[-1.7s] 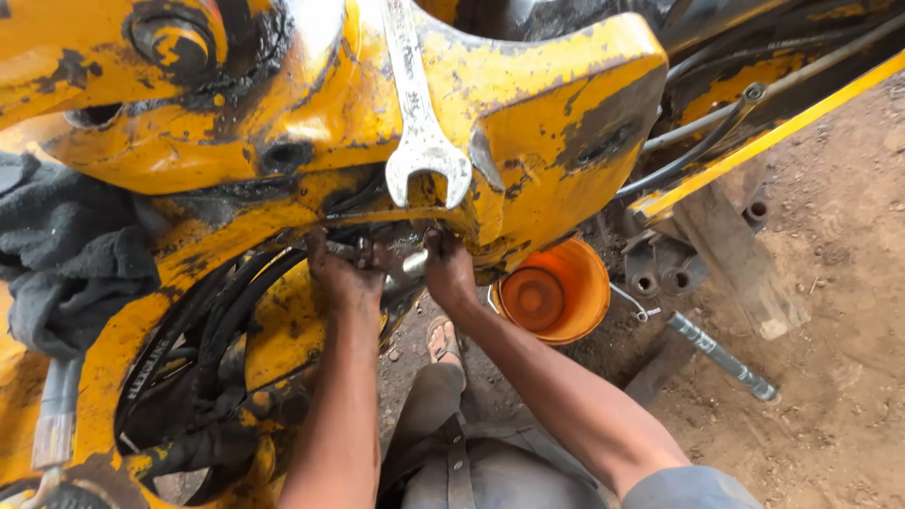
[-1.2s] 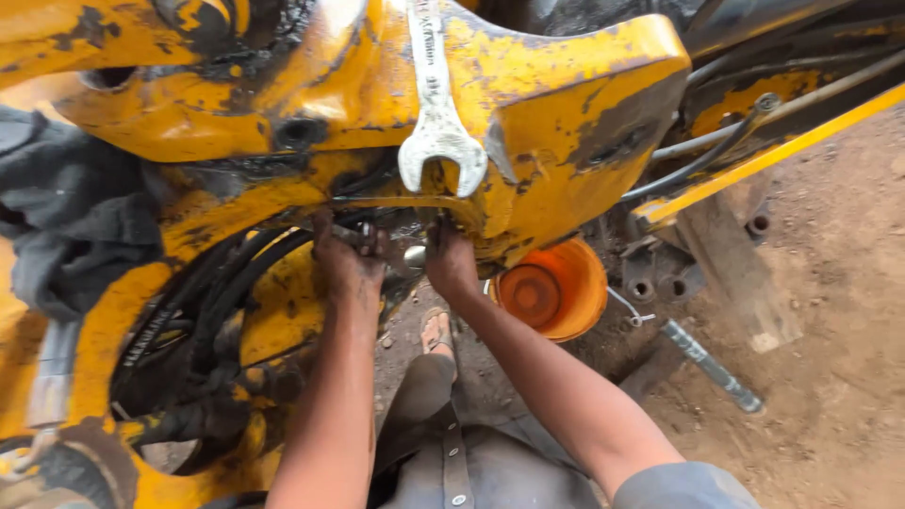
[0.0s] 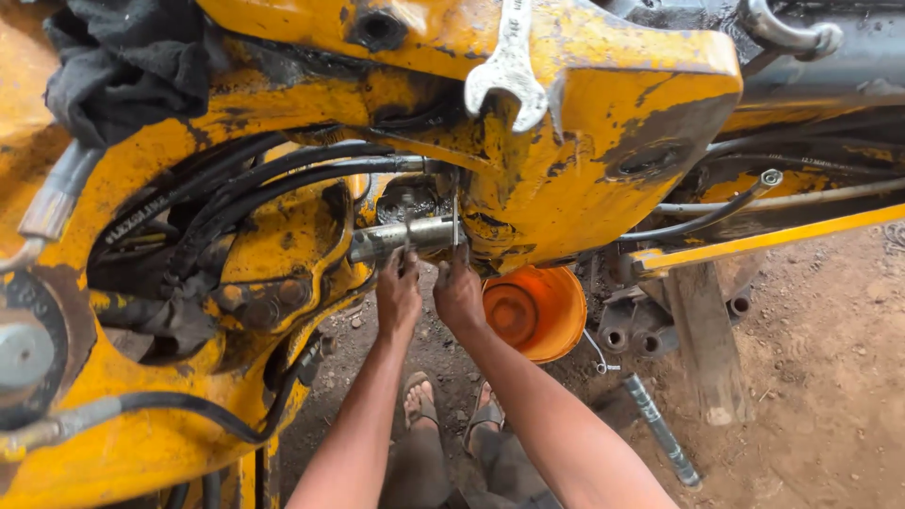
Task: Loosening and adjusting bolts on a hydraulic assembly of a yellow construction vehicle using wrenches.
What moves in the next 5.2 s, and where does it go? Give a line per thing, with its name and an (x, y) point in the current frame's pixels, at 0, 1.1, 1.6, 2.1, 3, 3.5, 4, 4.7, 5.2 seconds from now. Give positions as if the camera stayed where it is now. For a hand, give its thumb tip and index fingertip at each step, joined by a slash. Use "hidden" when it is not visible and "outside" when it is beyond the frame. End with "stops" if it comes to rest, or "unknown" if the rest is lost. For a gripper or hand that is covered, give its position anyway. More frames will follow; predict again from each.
steel open-ended wrench: (407, 243) (427, 203) (427, 209) (425, 205) (424, 228) (419, 233) (427, 234) stops
left hand: (412, 257)/(416, 253) (424, 205)/(439, 228) (427, 218)/(440, 236) (426, 205)/(437, 225) (420, 244)/(418, 289) (419, 256)/(413, 302) (422, 251)/(413, 299) (419, 252)/(406, 298) (427, 254)/(417, 298)
right hand: (443, 265)/(465, 239) (438, 262)/(460, 231) (447, 258)/(469, 230) (441, 259)/(467, 230) (440, 241)/(443, 258) (435, 247)/(440, 253) (433, 250)/(427, 284) (451, 245)/(456, 273) (441, 268)/(449, 268)

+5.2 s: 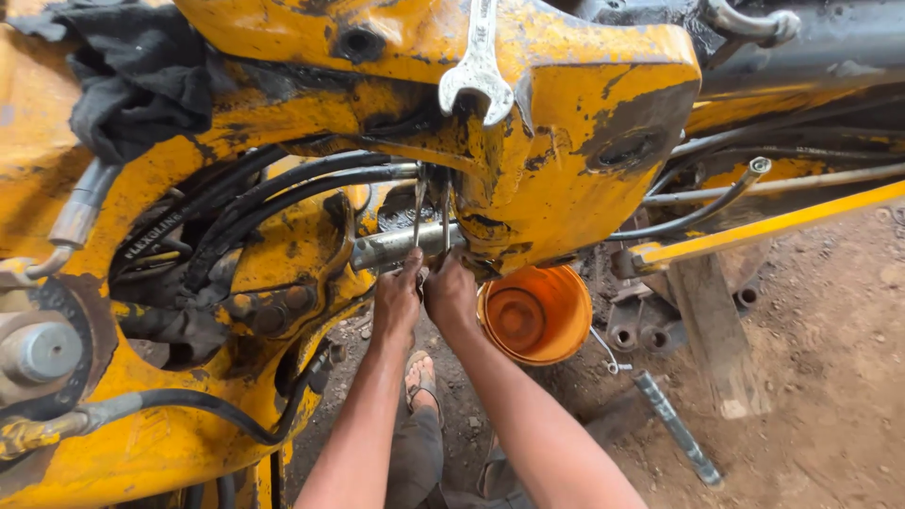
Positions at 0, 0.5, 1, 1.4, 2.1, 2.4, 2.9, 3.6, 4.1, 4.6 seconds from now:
steel open-ended wrench: (447, 238) (444, 235) (447, 236) (442, 237) (438, 225) (428, 221) (435, 227) (441, 227) (432, 199) (439, 205)
left hand: (416, 253)/(407, 299) (409, 255)/(408, 298) (420, 253)/(420, 290) (410, 252)/(406, 293) (404, 243)/(401, 287) (409, 244)/(418, 280) (453, 259)/(430, 285) (457, 255)/(426, 277) (460, 254)/(420, 259) (460, 253)/(427, 256)
right hand: (434, 268)/(442, 269) (433, 248)/(433, 268) (431, 251)/(432, 266) (430, 247)/(432, 259) (425, 237)/(429, 262) (421, 233)/(419, 257) (413, 230)/(418, 245) (455, 236)/(440, 242) (425, 213)/(412, 218) (426, 216)/(440, 225)

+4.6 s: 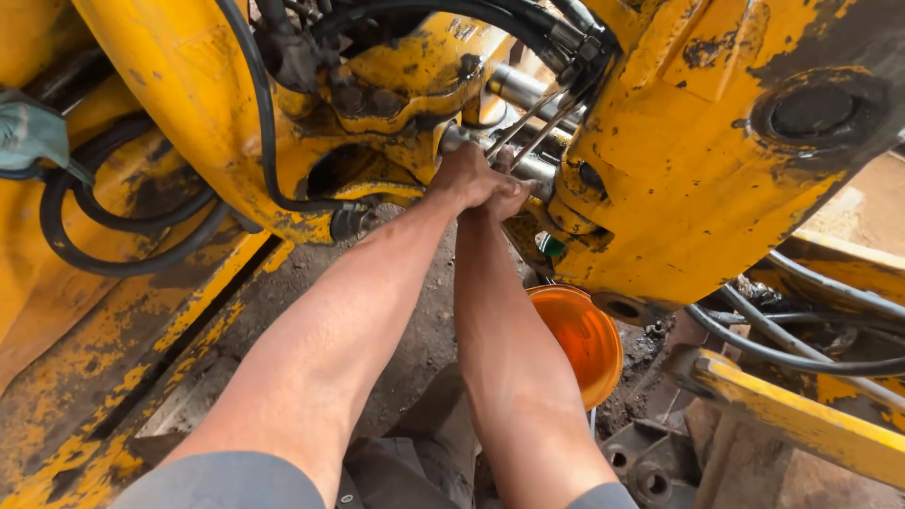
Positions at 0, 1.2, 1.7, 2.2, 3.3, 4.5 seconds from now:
steel open-ended wrench: (501, 143) (501, 162) (482, 176) (499, 203) (507, 317) (481, 303)
steel open-ended wrench: (527, 150) (525, 173) (515, 172) (497, 189) (507, 220) (522, 221)
left hand: (513, 191)/(483, 179) (493, 177)/(480, 206) (469, 194)/(464, 210) (452, 207)/(470, 206) (506, 230)/(515, 246) (519, 235)/(518, 231)
right hand: (509, 150)/(515, 172) (510, 176)/(485, 189) (504, 174)/(504, 178) (477, 197)/(483, 199) (514, 305)/(499, 297) (469, 306)/(462, 307)

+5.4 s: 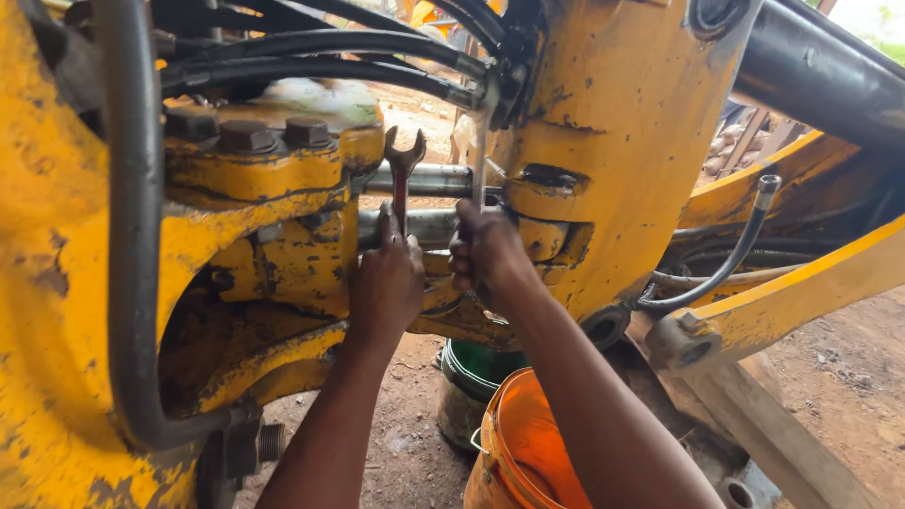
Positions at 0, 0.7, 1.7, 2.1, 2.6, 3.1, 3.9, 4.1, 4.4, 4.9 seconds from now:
steel open-ended wrench: (478, 198) (509, 213) (466, 246) (489, 240) (523, 230) (516, 211) (517, 203) (519, 204) (515, 165) (518, 103)
steel open-ended wrench: (400, 226) (401, 235) (400, 232) (398, 229) (396, 222) (404, 232) (404, 228) (449, 227) (473, 149) (419, 9)
left hand: (413, 241)/(374, 203) (413, 252)/(378, 210) (418, 247)/(381, 207) (411, 249)/(378, 208) (417, 243)/(388, 204) (420, 243)/(387, 203) (424, 247)/(390, 204) (465, 235)/(452, 238) (501, 156)/(462, 196) (504, 22)/(435, 15)
right hand: (461, 207)/(460, 234) (470, 254)/(467, 243) (463, 247)/(445, 269) (500, 194)/(489, 207) (520, 239)/(511, 253) (514, 192)/(490, 193) (514, 185)/(503, 184) (517, 182)/(502, 191) (525, 174)/(505, 178) (509, 118)/(494, 120)

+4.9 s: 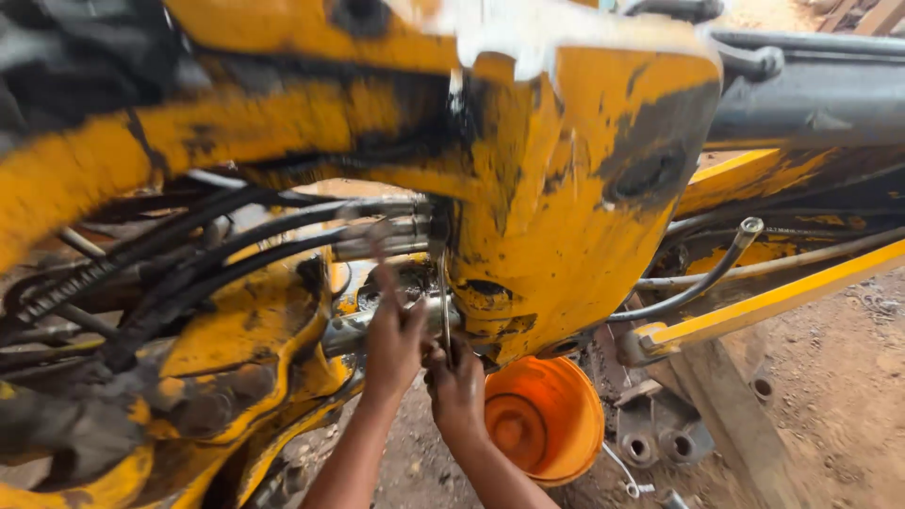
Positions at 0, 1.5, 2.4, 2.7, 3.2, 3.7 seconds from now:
steel open-ended wrench: (447, 328) (442, 295) (452, 313) (457, 325) stops
steel open-ended wrench: (387, 286) (432, 287) (440, 292) (444, 301) stops
left hand: (434, 300)/(401, 266) (462, 287)/(437, 296) (460, 301)/(437, 291) (472, 304)/(456, 311) stops
right hand: (436, 350)/(431, 342) (457, 350)/(455, 352) outside outside outside outside

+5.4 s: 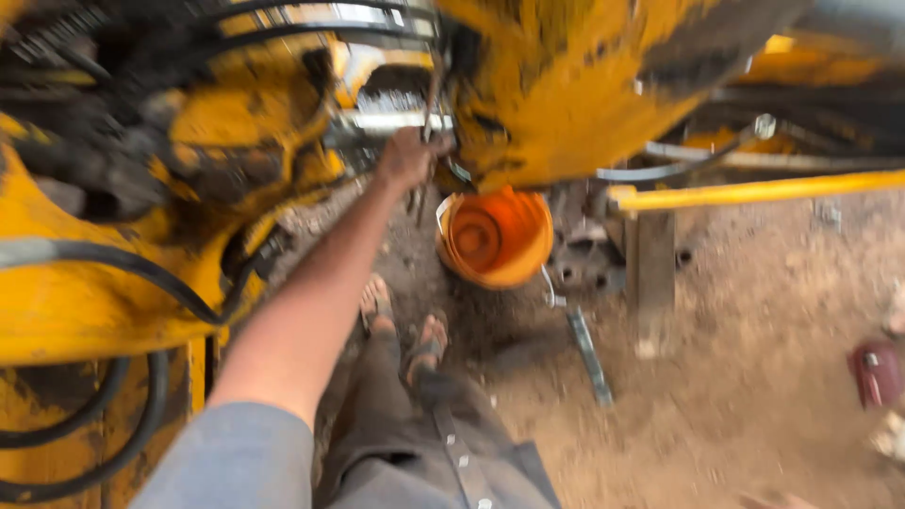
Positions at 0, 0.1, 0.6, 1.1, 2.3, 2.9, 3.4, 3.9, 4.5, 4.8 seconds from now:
steel open-ended wrench: (430, 158) (431, 170) (446, 152) (449, 149) (442, 146) (443, 143) (469, 136) (443, 136) (424, 141) (417, 139)
steel open-ended wrench: (426, 136) (429, 145) (432, 138) (414, 126) (398, 126) (373, 112) (368, 113) (367, 118) (371, 138) (377, 137)
left hand: (451, 137)/(422, 155) (455, 148)/(425, 165) (455, 143)/(445, 161) (424, 132)/(429, 137) (425, 130)/(404, 145) (392, 129)/(374, 114) (390, 132)/(371, 122) (386, 139)/(374, 131) (391, 146)/(372, 136) (398, 137)/(394, 144)
right hand: (716, 499)/(722, 485) (618, 407)/(633, 391) (435, 185)/(421, 187) (451, 172)/(444, 189) (437, 169)/(438, 178) (435, 163)/(429, 153) (466, 179)/(464, 153) (435, 160)/(433, 164) (413, 157)/(412, 157) (408, 153)/(399, 159)

